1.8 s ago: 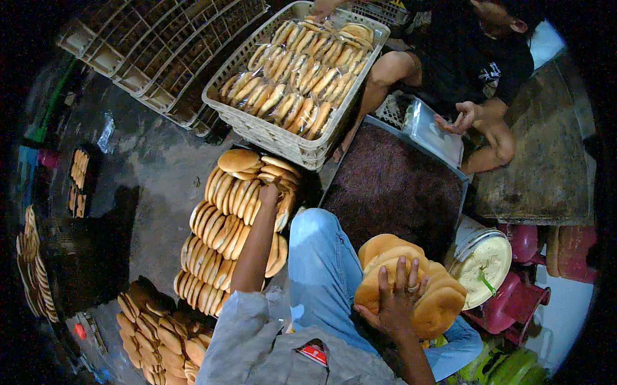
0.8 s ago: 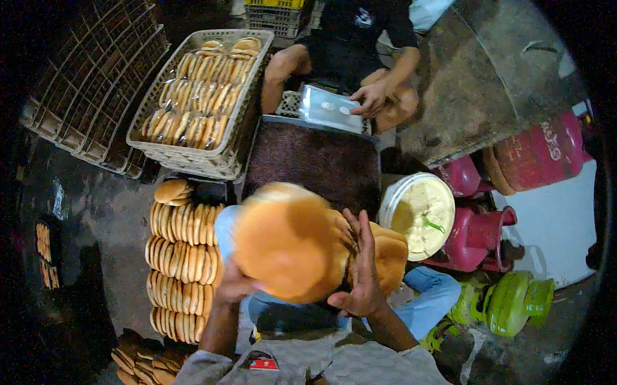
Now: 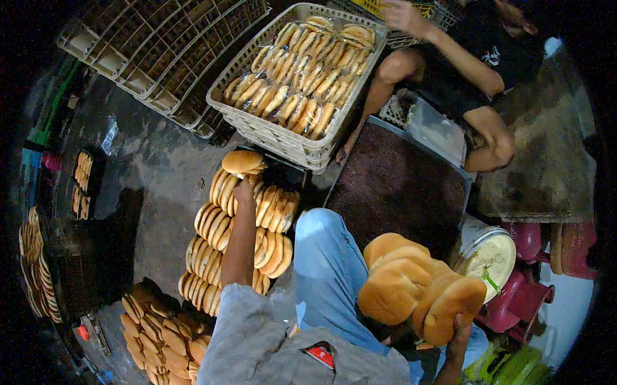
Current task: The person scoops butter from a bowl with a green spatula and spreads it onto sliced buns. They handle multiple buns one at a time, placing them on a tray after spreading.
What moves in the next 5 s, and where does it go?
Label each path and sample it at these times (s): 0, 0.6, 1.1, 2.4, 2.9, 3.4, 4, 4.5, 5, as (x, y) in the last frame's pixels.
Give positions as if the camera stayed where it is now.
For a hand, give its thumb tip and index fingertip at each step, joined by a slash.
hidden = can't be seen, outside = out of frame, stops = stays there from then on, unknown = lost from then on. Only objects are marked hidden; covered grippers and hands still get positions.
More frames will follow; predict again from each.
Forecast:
handful of sliced buns: (243, 162) (240, 162) (266, 195) (377, 316) (377, 308) (405, 316) hidden hidden hidden
left hand: (247, 172)/(248, 181) (253, 156)/(255, 159) (244, 231)/(248, 212) (354, 339)/(402, 300) (348, 327)/(406, 288) (386, 338)/(424, 290) (260, 283)/(250, 281) (281, 306)/(269, 305) (341, 264)/(330, 231)
right hand: (459, 320)/(466, 309) (454, 322)/(461, 314) (454, 324)/(465, 304) (427, 330)/(462, 299) (402, 332)/(435, 304) (404, 348)/(451, 311) (395, 334)/(421, 297) (410, 328)/(429, 289) (411, 330)/(439, 290)

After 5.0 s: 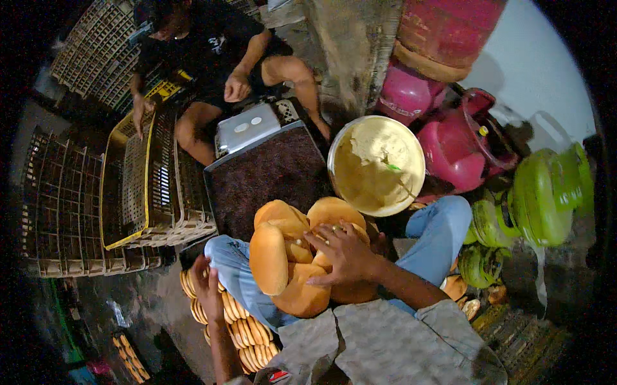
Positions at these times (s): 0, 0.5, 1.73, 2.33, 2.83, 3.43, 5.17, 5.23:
green spatula: (394, 168) (393, 166) (356, 166) (327, 183) (370, 155) (365, 165) (310, 201) (307, 205)
sliced bun: (269, 258) (277, 266) (305, 195) (286, 181) (246, 165) (298, 152) stops
sliced bun: (303, 292) (303, 292) (303, 292) (303, 292) (303, 292) (303, 292) (276, 197) (271, 197)
left hand: (219, 275)/(208, 262) (281, 285)/(273, 233) (275, 165)/(309, 169) (284, 175)/(291, 169) (258, 176)/(249, 159) (297, 170)/(285, 160) (263, 175)/(282, 182) (258, 174)/(276, 180)
right hand: (310, 282)/(308, 233) (384, 173)/(394, 149) (371, 175)/(369, 167) (358, 184)/(340, 171) (393, 167)/(391, 154) (386, 172)/(385, 162) (333, 195)/(318, 183) (334, 198)/(317, 187)

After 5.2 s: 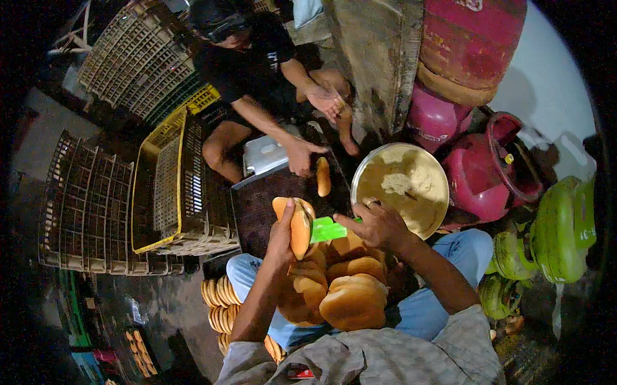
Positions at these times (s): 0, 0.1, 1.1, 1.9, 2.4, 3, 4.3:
green spatula: (330, 229) (327, 234) (389, 182) (378, 197) (350, 206) (346, 209) (375, 200)
sliced bun: (297, 224) (292, 223) (323, 175) (323, 175) (323, 175) (323, 175) hidden
sliced bun: (302, 301) (302, 301) (302, 301) (300, 298) (321, 234) (276, 215) (244, 113)
left hand: (285, 202)/(304, 208) (280, 200)/(299, 207) (320, 194)/(314, 183) (309, 317)/(316, 285) (277, 215)/(317, 213) (258, 197)/(275, 197) (312, 306)/(318, 278)
right hand: (352, 226)/(338, 213) (353, 229)/(336, 218) (404, 196)/(402, 187) (387, 209)/(384, 203) (369, 216)/(363, 206) (377, 212)/(362, 198) (381, 218)/(382, 216)

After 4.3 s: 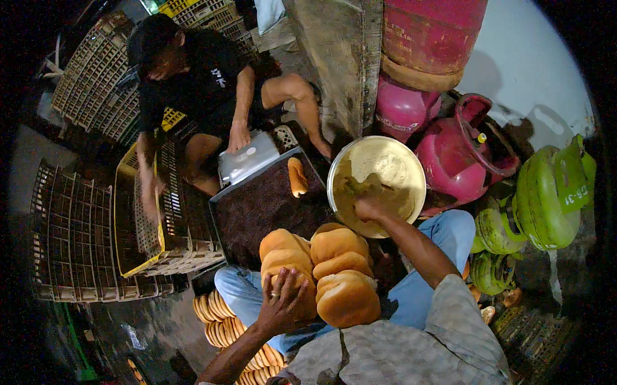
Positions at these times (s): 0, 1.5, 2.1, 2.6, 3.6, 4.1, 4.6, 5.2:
green spatula: (353, 195) (345, 175) (352, 178) (362, 198) (312, 220) (332, 198) (347, 183) (354, 188)
sliced bun: (290, 292) (251, 208) (284, 204) (299, 176) stops
sliced bun: hidden (287, 286) (287, 286) (286, 278) (298, 242) (252, 217) (277, 214) (286, 180)
left hand: (304, 308)/(306, 279) (256, 205)/(256, 197) (291, 206)/(286, 206) (294, 276)/(288, 241) (270, 219)/(296, 215) (251, 211)/(254, 202) (284, 221)/(282, 213) (295, 196)/(288, 185)
right hand: (361, 213)/(362, 211) (370, 185)/(357, 171) (375, 186)/(369, 176) (377, 214)/(376, 211) (336, 221)/(327, 211) (360, 201)/(345, 188) (369, 190)/(363, 180) (375, 194)/(373, 186)

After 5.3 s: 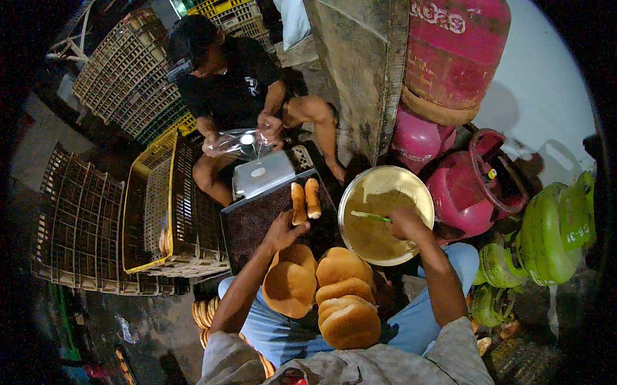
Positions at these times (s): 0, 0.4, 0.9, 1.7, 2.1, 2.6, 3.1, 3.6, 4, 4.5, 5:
green spatula: (372, 217) (371, 221) (369, 227) (321, 239) (340, 222) (358, 206) (374, 228) (372, 241) (338, 220) (332, 243) (353, 214)
sliced bun: (287, 290) (290, 289) (297, 300) (308, 257) (268, 233) (289, 232) (300, 200) stops
sliced bun: hidden hidden hidden hidden (291, 275) (291, 275) (294, 270) (301, 266) (296, 242) (281, 245) (283, 236)
left hand: (307, 231)/(298, 213) (294, 303)/(315, 283) (308, 307)/(308, 281) (282, 239)/(304, 234) (258, 228)/(265, 220) (297, 230)/(294, 224) (295, 298)/(305, 246) (304, 286)/(315, 246) (273, 223)/(295, 220) (264, 235)/(279, 228) (293, 238)/(290, 228)
right hand: (390, 224)/(387, 216) (373, 233)/(376, 234) (384, 231)/(391, 232) (345, 242)/(338, 231) (367, 227)/(357, 216) (380, 214)/(377, 205) (389, 238)/(390, 236) (388, 238)/(391, 238) (359, 230)/(358, 226) (355, 240)/(344, 230) (376, 219)/(370, 208)

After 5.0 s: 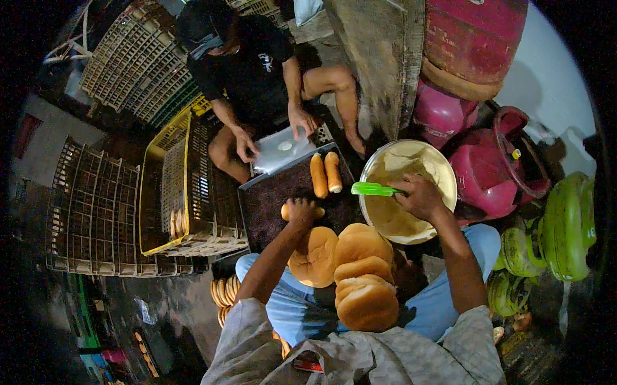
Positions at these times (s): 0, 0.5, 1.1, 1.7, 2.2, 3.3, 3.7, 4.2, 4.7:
green spatula: (374, 190) (399, 199) (395, 218) (338, 226) (347, 214) (394, 198) (379, 202) (351, 210) (347, 221)
sliced bun: (302, 212) (304, 177) stops
sliced bun: (312, 256) (312, 256) (299, 233) (315, 232) (282, 218) (292, 181) stops
sliced bun: hidden hidden (315, 263) (315, 263) (315, 263) (315, 263) (310, 259) (324, 240) (298, 233)
left hand: (312, 214)/(309, 204) (312, 208)/(308, 189) (310, 239)/(307, 214) (291, 205)/(315, 208) (277, 215)/(286, 206) (317, 245)/(313, 211) (325, 275)/(328, 240) (290, 209)/(322, 210) (272, 216)/(295, 212)
right hand: (397, 195)/(391, 183) (414, 209)/(411, 204) (412, 213)/(410, 208) (361, 229)/(348, 214) (376, 216)/(364, 201) (416, 209)/(415, 206) (403, 220)/(404, 217) (371, 220)/(367, 211) (374, 220)/(363, 208)

